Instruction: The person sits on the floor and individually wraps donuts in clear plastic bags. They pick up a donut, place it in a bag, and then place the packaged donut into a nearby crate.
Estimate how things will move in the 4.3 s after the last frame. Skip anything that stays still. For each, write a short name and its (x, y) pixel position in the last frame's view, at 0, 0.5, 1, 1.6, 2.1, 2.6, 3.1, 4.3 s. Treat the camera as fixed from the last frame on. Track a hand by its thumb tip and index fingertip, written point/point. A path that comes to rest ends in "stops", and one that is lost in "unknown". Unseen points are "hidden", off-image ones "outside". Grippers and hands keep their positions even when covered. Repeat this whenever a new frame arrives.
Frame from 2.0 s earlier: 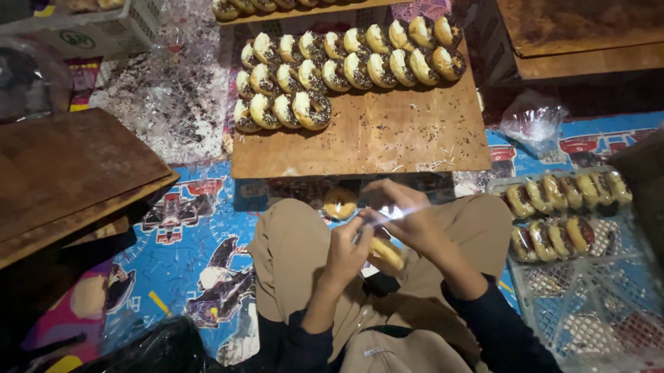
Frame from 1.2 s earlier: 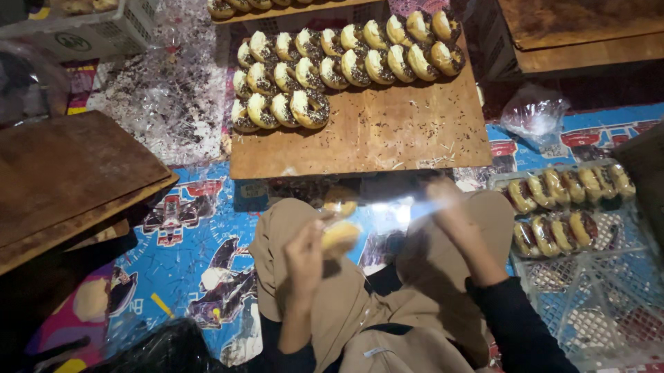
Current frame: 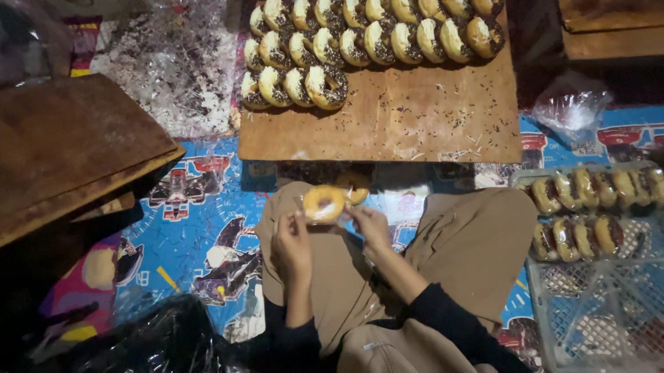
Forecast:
sprinkled donut in clear wrapper: (324, 204) (351, 194) (357, 196) (353, 183) stops
cream and chocolate sprinkle donut: (327, 87) (327, 87) (327, 87) (327, 87) (327, 87) (327, 87) (319, 81) (345, 199)
clear plastic bag with red logo: hidden hidden (396, 200) (401, 188) (409, 191) (383, 175) (293, 190) (339, 196)
left hand: (298, 213)/(298, 215) (339, 189)/(329, 192) (374, 210)/(362, 185) (396, 196)/(380, 181) (407, 189)/(410, 175) (396, 211)/(385, 180) (264, 189)/(277, 180) (296, 195)/(315, 165)
right hand: (350, 209)/(347, 214) (398, 191)/(407, 183) (406, 195)/(410, 192) (408, 204)/(401, 197) (408, 213)/(404, 202) (374, 182)/(372, 148) (310, 98)/(345, 61) (343, 218)/(357, 189)

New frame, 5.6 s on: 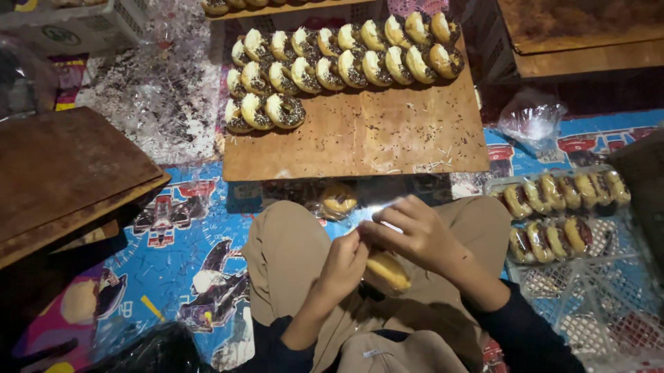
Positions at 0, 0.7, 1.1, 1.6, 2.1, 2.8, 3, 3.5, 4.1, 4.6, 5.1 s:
cream and chocolate sprinkle donut: (385, 270) (278, 227) (328, 259) (312, 234) (326, 219) (319, 202) stops
cream and chocolate sprinkle donut: (285, 111) (285, 111) (285, 111) (285, 111) (285, 111) (285, 111) (285, 111) (285, 111) (346, 148) (340, 196) (296, 219)
clear plastic bag with red logo: (383, 264) (275, 223) (328, 260) (311, 233) (325, 220) (319, 204) stops
clear plastic bag with red logo: hidden hidden (383, 217) (383, 217) (381, 224) (385, 208) (393, 209) (231, 223) (222, 242) (278, 214) (284, 225)
left hand: (368, 234)/(373, 231) (274, 241)/(261, 222) (314, 236)/(321, 235) (291, 238)/(284, 240) (308, 231)/(305, 233) (383, 215)/(369, 203) (420, 235)/(424, 220) (220, 229)/(227, 223) (216, 247)/(224, 239) (258, 215)/(272, 198) (274, 221)/(271, 190)
right hand: (374, 235)/(367, 220) (357, 261)/(355, 204) (347, 240)/(332, 229) (341, 228)/(338, 229) (392, 223)/(392, 220) (398, 230)/(393, 223) (399, 231)/(394, 209) (275, 194)/(280, 182) (373, 147)/(369, 121) (348, 215)/(380, 164) (320, 243)/(319, 221)

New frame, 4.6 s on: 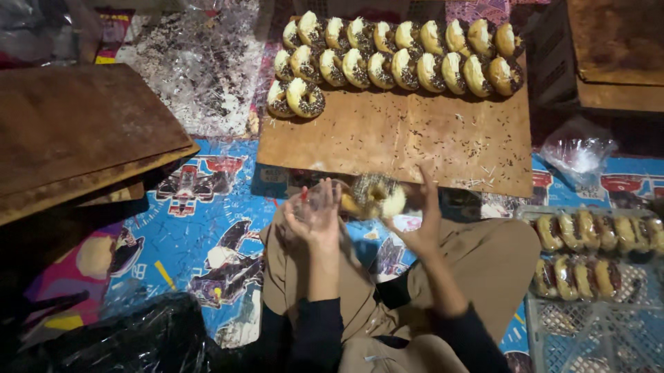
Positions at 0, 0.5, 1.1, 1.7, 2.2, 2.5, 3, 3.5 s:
cream and chocolate sprinkle donut: (378, 197) (329, 214) (380, 292) (358, 288) (364, 247) (349, 286) (323, 241) (343, 195)
clear plastic bag with red logo: (314, 207) (333, 222) (373, 300) (357, 296) (368, 257) (351, 294) (319, 247) (330, 207)
left hand: (286, 203)/(302, 188) (306, 213)/(305, 181) (372, 269)/(381, 265) (345, 272)/(349, 268) (367, 277)/(357, 259) (332, 252)/(341, 254) (300, 247)/(301, 249) (324, 185)/(309, 178)
right hand: (382, 218)/(422, 170) (351, 242)/(356, 221) (374, 262)/(382, 254) (423, 250)/(420, 236) (357, 265)/(366, 221) (363, 268)/(350, 253) (351, 244)/(350, 248) (341, 186)/(364, 179)

